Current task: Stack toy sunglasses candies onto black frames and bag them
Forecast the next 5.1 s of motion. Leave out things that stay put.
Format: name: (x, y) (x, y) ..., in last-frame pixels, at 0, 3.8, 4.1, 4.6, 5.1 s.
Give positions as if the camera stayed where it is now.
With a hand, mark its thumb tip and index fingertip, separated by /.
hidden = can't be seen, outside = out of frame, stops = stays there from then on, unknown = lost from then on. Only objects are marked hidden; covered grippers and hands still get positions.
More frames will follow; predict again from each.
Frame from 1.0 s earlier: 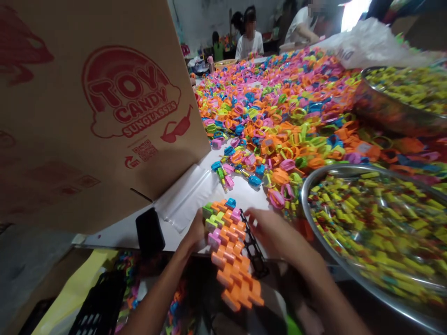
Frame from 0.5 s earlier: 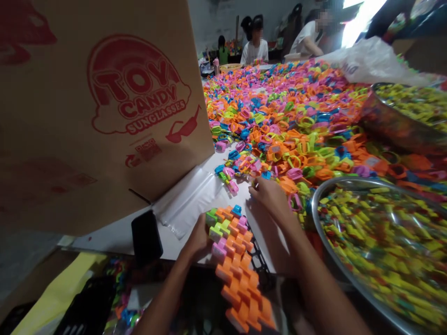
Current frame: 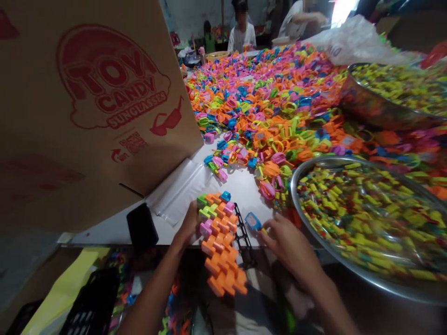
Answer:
black frame stacked with colorful toys: hidden (224, 238) (224, 238) (224, 237) (223, 228)
blue toy candy: (253, 222) (238, 232) (238, 232) (238, 231) (236, 222)
pink toy candy: hidden (233, 182) (233, 182) (251, 188) (284, 231)
right hand: (262, 230)/(265, 235) (249, 256)/(242, 253) (251, 190)/(239, 179) (237, 194)/(242, 201) (263, 243)/(270, 237)

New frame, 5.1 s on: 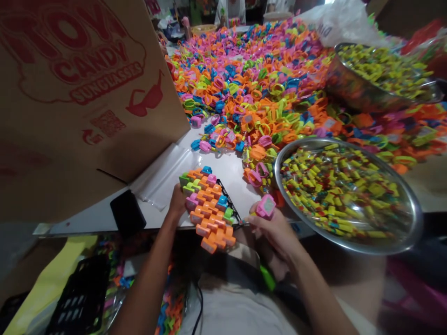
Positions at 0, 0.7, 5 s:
black frame stacked with colorful toys: (210, 209) (211, 209) (213, 222)
blue toy candy: (222, 202) (222, 201) (227, 218)
pink toy candy: (265, 207) (244, 224) (240, 248)
right hand: (246, 218)/(253, 214) (239, 230)/(242, 235) (230, 196)/(229, 200)

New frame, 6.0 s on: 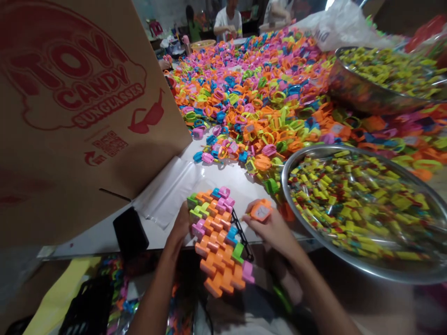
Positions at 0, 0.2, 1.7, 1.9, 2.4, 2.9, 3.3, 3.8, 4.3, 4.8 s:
black frame stacked with colorful toys: (219, 241) (219, 242) (219, 236) (218, 234) (218, 235) (220, 233) (221, 235) (220, 226) stops
blue toy candy: (232, 235) (232, 236) (232, 230) (231, 227) (230, 227) (231, 226) (233, 228) (232, 218) stops
pink toy candy: (248, 272) (248, 273) (248, 264) (249, 259) (247, 260) (249, 258) (250, 260) (251, 247) (253, 243) (253, 242)
orange toy candy: (261, 210) (253, 213) (231, 213) (231, 210) (230, 211) (231, 209) (231, 210) (230, 202) stops
yellow-green toy candy: hidden hidden (250, 181) (269, 216) (247, 224) (240, 223) (241, 224) (240, 214) stops
pink toy candy: hidden hidden hidden (250, 171) (250, 171) (250, 171) (248, 171) (265, 224) (259, 219) (247, 223)
left hand: (205, 212)/(202, 206) (206, 212)/(203, 207) (195, 205)/(196, 209) (204, 211)/(201, 207) (205, 205)/(201, 203) (205, 209)/(203, 205) (201, 211)/(196, 206) stops
right hand: (243, 214)/(247, 215) (238, 218)/(244, 223) (250, 193)/(252, 195) (249, 220)/(253, 220) (247, 230)/(247, 233) (248, 217)/(243, 211) (250, 180)/(256, 179) (247, 234)/(254, 235) (251, 229)/(256, 234) (248, 234)/(239, 230)

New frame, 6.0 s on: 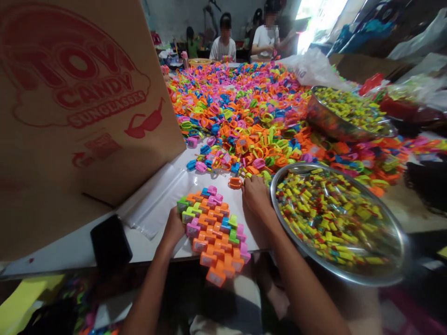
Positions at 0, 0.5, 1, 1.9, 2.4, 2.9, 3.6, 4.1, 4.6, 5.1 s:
black frame stacked with colorful toys: (214, 235) (211, 234) (208, 233) (220, 233) (220, 232) (220, 232) (220, 232) (216, 235) (216, 252) (216, 252)
orange toy candy: (236, 183) (263, 222) (263, 250) (253, 248) (251, 244) (251, 244) (251, 245) (246, 249) hidden hidden
clear plastic bag: hidden hidden hidden (156, 196) (159, 198) (162, 200) (139, 170) (108, 149) (234, 210) (211, 248)
left hand: (196, 217)/(195, 214) (198, 218)/(195, 216) (197, 217)/(193, 213) (167, 221)/(170, 214) (162, 224)/(171, 221) (165, 198)/(154, 202) (117, 148)/(119, 155) (41, 78)/(47, 90) (196, 237)/(197, 227) (182, 309)/(163, 302)
right hand: (247, 187)/(243, 188) (244, 230)/(245, 235) (251, 255)/(255, 259) (245, 258)/(239, 245) (253, 278)/(251, 273) (255, 284)/(252, 277) (250, 265)/(247, 248) (243, 263)/(236, 254) (275, 283)/(296, 239) (267, 275)/(258, 258)

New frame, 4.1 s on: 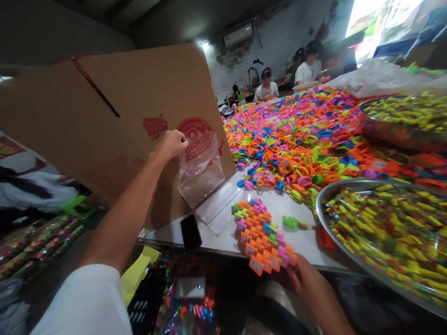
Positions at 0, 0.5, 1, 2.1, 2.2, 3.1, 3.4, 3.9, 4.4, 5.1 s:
black frame stacked with colorful toys: (261, 236) (259, 236) (259, 236) (267, 242) (278, 270) (291, 314) (289, 302) (283, 313) (289, 318) (290, 311)
clear plastic bag: (200, 169) (264, 191) (255, 227) (249, 203) (253, 210) (266, 236) (269, 232) (264, 236) (265, 230) (269, 228)
left hand: (185, 143)/(185, 147) (245, 198)/(245, 201) (237, 263)/(226, 254) (232, 209)/(244, 215) (235, 224)/(244, 230) (260, 258)/(262, 260) (260, 247)/(256, 253) (252, 275)/(243, 270) (246, 260)/(252, 254) (249, 253)/(254, 251)
right hand: (288, 266)/(282, 259) (293, 237)/(304, 210) (294, 245)/(289, 237) unknown

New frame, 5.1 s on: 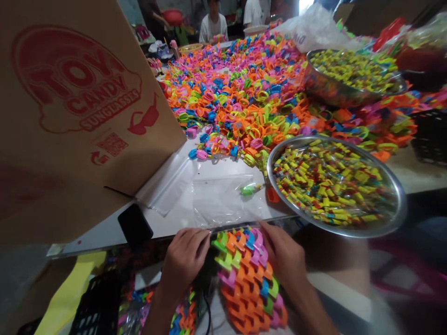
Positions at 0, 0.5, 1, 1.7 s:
clear plastic bag: (225, 203) (225, 213) (228, 217) (227, 219)
left hand: (206, 237)/(211, 234) (215, 278)/(223, 279) (217, 270)/(219, 276) (215, 256)/(214, 266)
right hand: (262, 235)/(255, 221) (269, 257)/(262, 244) (273, 265)/(267, 258) (261, 246)/(260, 247)

